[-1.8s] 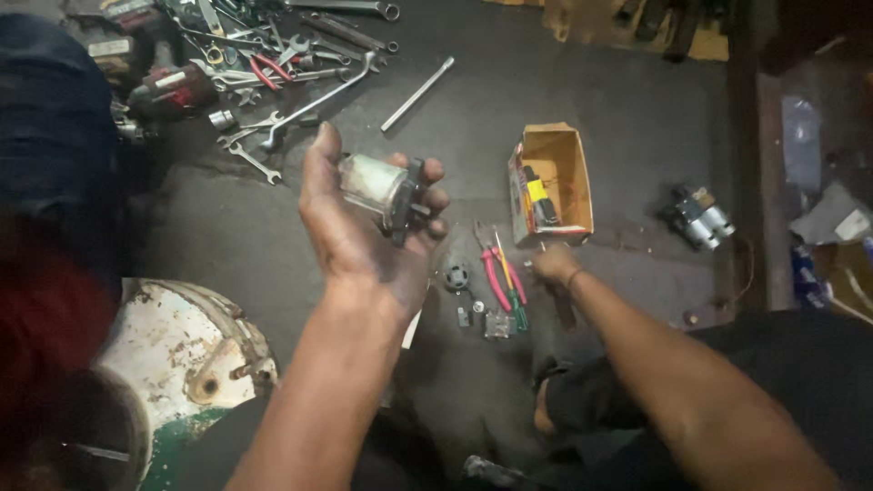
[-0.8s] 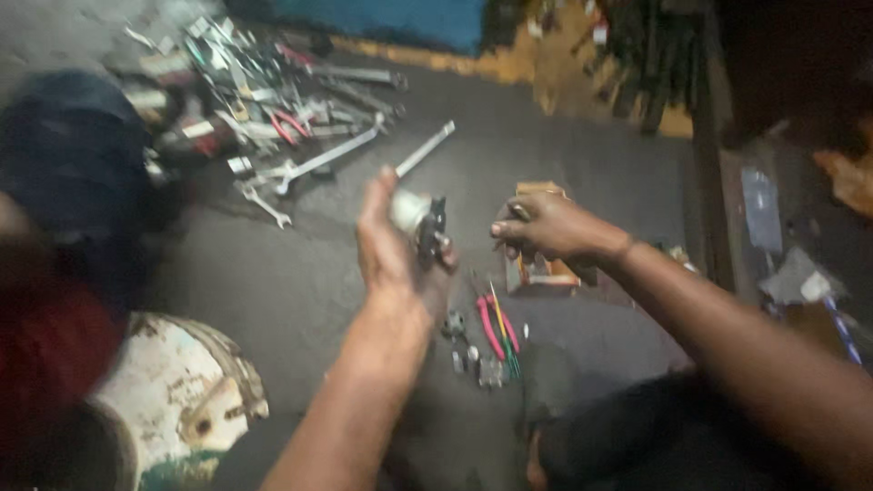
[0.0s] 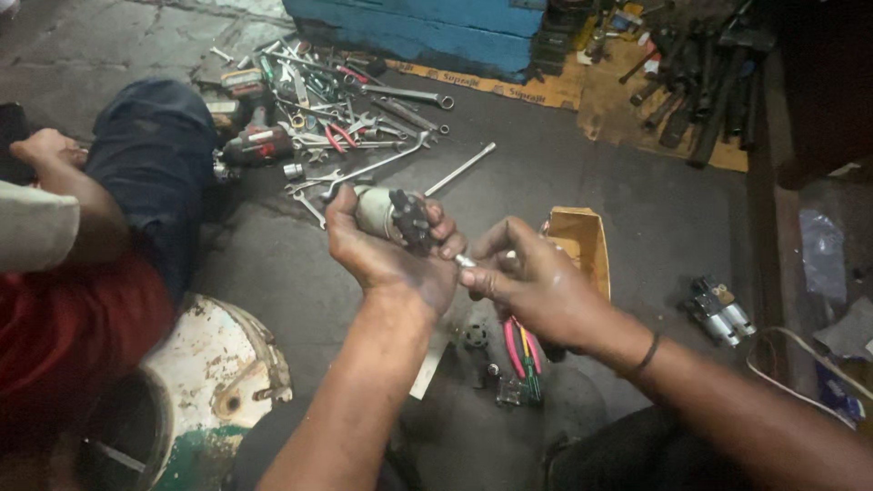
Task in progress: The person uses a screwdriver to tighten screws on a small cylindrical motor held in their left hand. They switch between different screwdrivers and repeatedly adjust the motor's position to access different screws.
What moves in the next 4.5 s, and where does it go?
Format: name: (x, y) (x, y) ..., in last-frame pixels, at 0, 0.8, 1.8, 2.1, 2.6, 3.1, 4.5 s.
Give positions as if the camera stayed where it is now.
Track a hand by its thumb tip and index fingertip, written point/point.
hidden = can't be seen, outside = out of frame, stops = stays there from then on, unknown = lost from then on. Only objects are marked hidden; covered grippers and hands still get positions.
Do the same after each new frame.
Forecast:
cylindrical motor with black end cap: (393, 217) (380, 190) (260, 222) (242, 212) (315, 225) (269, 340) (277, 334)
silver socket with screwdriver bit: (464, 262) (460, 237) (391, 269) (373, 257) (342, 313) hidden hidden
small white and green box tray: (427, 368) (427, 368) (422, 298) (440, 336) (466, 320) (478, 281) (442, 257)
left hand: (340, 191)/(405, 201) (321, 165)/(396, 176) (155, 203)/(273, 179) (142, 195)/(257, 168) (270, 180)/(319, 217) (272, 319)/(264, 354) (297, 309)/(278, 331)
right hand: (469, 273)/(482, 262) (534, 317)/(533, 328) (388, 334)/(381, 318) (433, 336)/(426, 331) (490, 331)/(483, 328) (442, 311)/(439, 301) (412, 282)/(413, 277)

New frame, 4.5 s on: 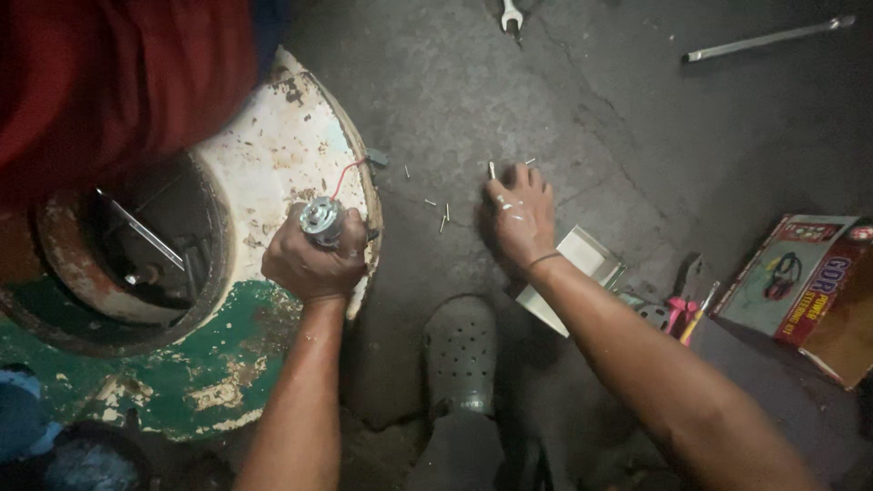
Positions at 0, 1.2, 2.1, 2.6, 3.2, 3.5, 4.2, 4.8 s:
cylindrical motor with black end cap: (323, 224) (327, 235) (339, 243) (343, 243) stops
left hand: (356, 207)/(324, 213) (358, 220)/(336, 223) (371, 225)/(342, 232) (376, 227)/(333, 226) (378, 226)/(348, 232) (380, 230)/(348, 238) stops
right hand: (489, 205)/(492, 197) (545, 173)/(544, 159) (524, 177)/(511, 170) (415, 185)/(430, 181) (448, 211)/(455, 203) (480, 217)/(482, 218) (456, 236)/(480, 215) (467, 221)/(470, 211)

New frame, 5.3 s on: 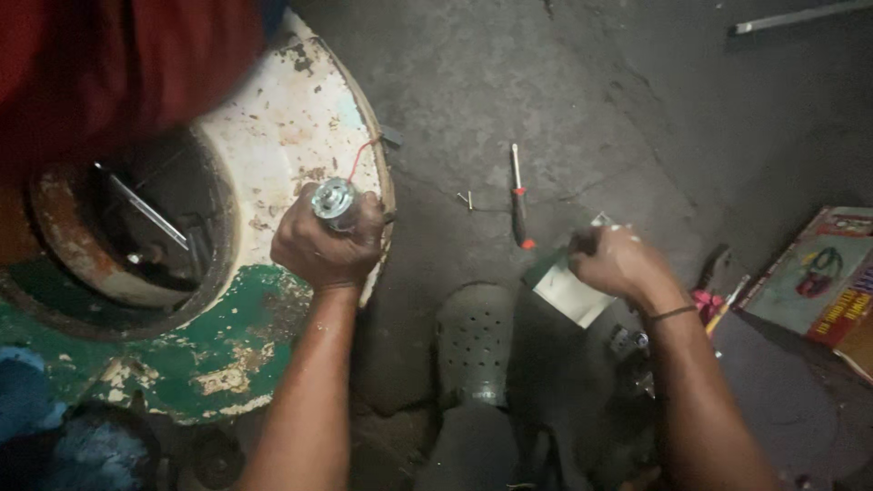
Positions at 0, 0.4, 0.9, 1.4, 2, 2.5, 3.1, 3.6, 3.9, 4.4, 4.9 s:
cylindrical motor with black end cap: (336, 205) (336, 206) (333, 209) (331, 212) (326, 210) (312, 191) hidden hidden hidden hidden hidden
red and black handled screwdriver: (520, 203) (520, 203) (520, 203) (520, 203) (520, 203) (584, 227) outside outside outside outside outside
left hand: (373, 190)/(342, 196) (371, 193)/(339, 196) (371, 195)/(339, 196) (370, 199)/(337, 206) (366, 197)/(330, 196) (339, 184)/(308, 182) unknown
right hand: (577, 262)/(573, 247) (541, 235)/(546, 228) (450, 214)/(450, 209) (459, 220)/(459, 213) (527, 238)/(533, 213) (573, 304)/(579, 265) outside outside outside outside outside

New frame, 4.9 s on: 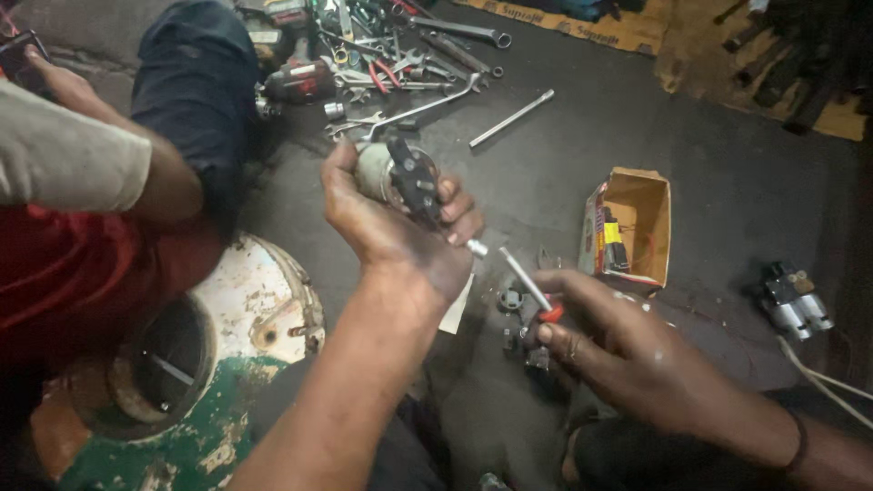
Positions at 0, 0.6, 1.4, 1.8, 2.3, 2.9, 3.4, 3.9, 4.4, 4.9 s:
cylindrical motor with black end cap: (398, 175) (427, 185) (446, 190) (409, 178) (436, 182) (446, 178) (463, 178) (451, 172) (446, 185) (444, 189)
silver socket with screwdriver bit: (476, 248) (492, 260) (502, 259) (499, 229) (504, 220) (509, 218) (525, 219) (516, 207) (510, 220) (509, 222)
red and black handled screwdriver: (546, 308) (552, 308) (563, 308) (579, 290) (582, 286) (587, 284) (599, 281) (617, 285) (593, 281) (595, 277)
left hand: (339, 142)/(416, 162) (371, 141)/(444, 177) (395, 149)/(461, 183) (364, 135)/(431, 148) (410, 141)/(441, 146) (456, 129)/(453, 136) (476, 144)/(478, 144) (460, 133)/(468, 136) (458, 153)/(459, 153) (454, 155)/(451, 159)
right hand: (544, 341)/(524, 297) (550, 340)/(528, 285) (558, 338)/(533, 276) (588, 335)/(560, 266) (585, 328)/(559, 256) (610, 301)/(582, 273) (617, 300)/(592, 278) (655, 305)/(604, 258) (602, 309)/(586, 254) (621, 327)/(615, 255)

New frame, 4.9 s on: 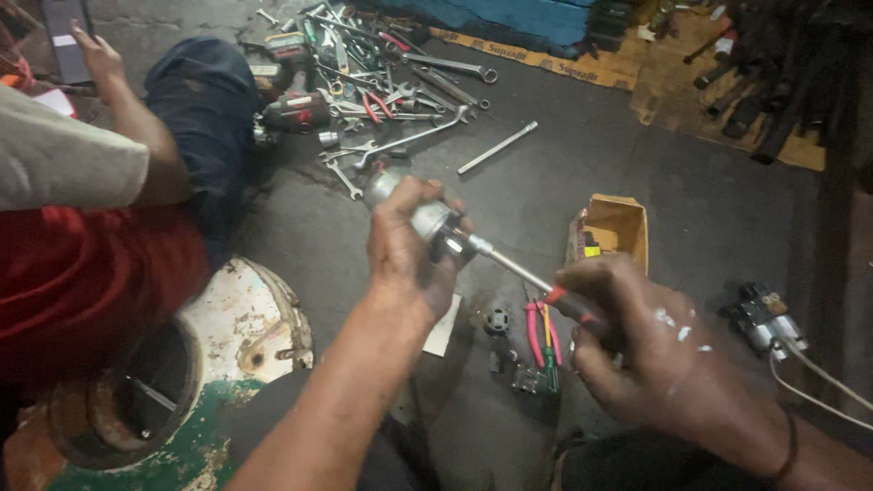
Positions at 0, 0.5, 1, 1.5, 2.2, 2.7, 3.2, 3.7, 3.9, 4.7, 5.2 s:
cylindrical motor with black end cap: (423, 215) (409, 210) (429, 173) (424, 176) (418, 180) (423, 177) (416, 181) (421, 186) (419, 184) (423, 179) (429, 178)
silver socket with screwdriver bit: (479, 244) (470, 237) (497, 220) (478, 220) (466, 223) (462, 218) (462, 217) (463, 222) (460, 217) (465, 225) (472, 224)
red and black handled screwdriver: (554, 292) (548, 291) (580, 284) (554, 289) (536, 288) (532, 282) (526, 271) (534, 278) (535, 274) (539, 283) (546, 281)
left hand: (431, 187)/(429, 189) (368, 170)/(394, 172) (406, 137)/(426, 131) (387, 122)/(435, 139) (400, 132)/(420, 153) (410, 130)/(425, 152) (414, 138)/(417, 163) (423, 141)/(421, 159) (420, 140)/(420, 160) (434, 150)/(435, 152) (438, 153)/(437, 154)
right hand: (576, 335)/(568, 272) (564, 325)/(550, 276) (614, 306)/(566, 270) (580, 287)/(526, 271) (542, 315)/(522, 269) (535, 316)/(511, 265) (534, 306)/(514, 246) (534, 316)/(516, 264) (574, 314)/(528, 259) (558, 295)/(533, 288) (541, 303)/(535, 278)

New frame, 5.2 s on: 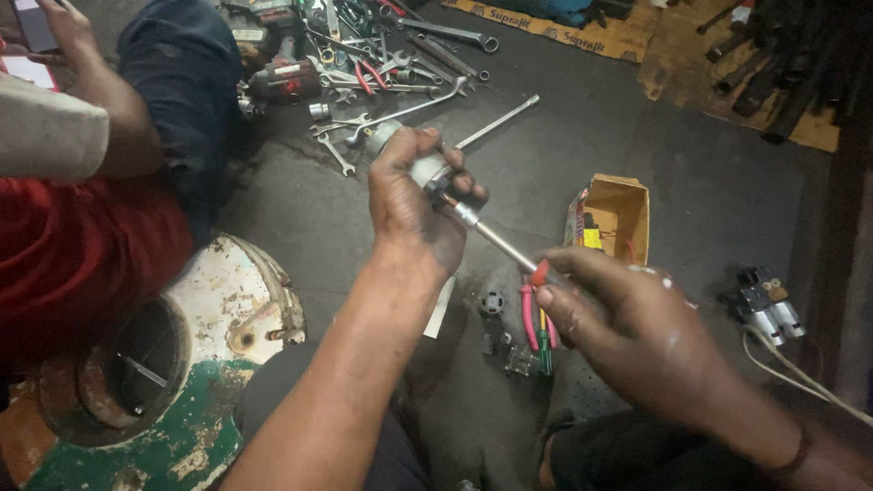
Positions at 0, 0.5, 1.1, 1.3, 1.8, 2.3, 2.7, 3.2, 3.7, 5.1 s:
cylindrical motor with black end cap: (419, 162) (421, 166) (417, 170) (419, 168) (414, 151) (403, 162) (402, 172) (392, 179) (383, 178) (396, 175)
silver socket with screwdriver bit: (464, 213) (466, 213) (467, 224) (469, 223) (465, 215) (450, 221) (451, 228) (444, 227) (434, 230) (453, 219)
red and black handled screwdriver: (539, 273) (543, 272) (532, 285) (533, 284) (534, 292) (529, 289) (525, 285) (530, 279) (519, 288) (538, 278)
left hand: (429, 136)/(428, 136) (427, 136)/(431, 140) (438, 148)/(438, 152) (440, 150)/(441, 150) (425, 122)/(426, 129) (409, 134)/(413, 141) (410, 145)/(414, 148) (396, 146)/(398, 151) (386, 148)/(392, 153) (411, 140)/(414, 153)
right hand: (533, 297)/(529, 269) (540, 303)/(532, 266) (539, 312)/(521, 259) (537, 308)/(528, 273) (565, 284)/(509, 299) (563, 293)/(508, 277) (535, 307)/(509, 253) (573, 294)/(531, 261) (542, 310)/(512, 267) (552, 316)/(537, 254)

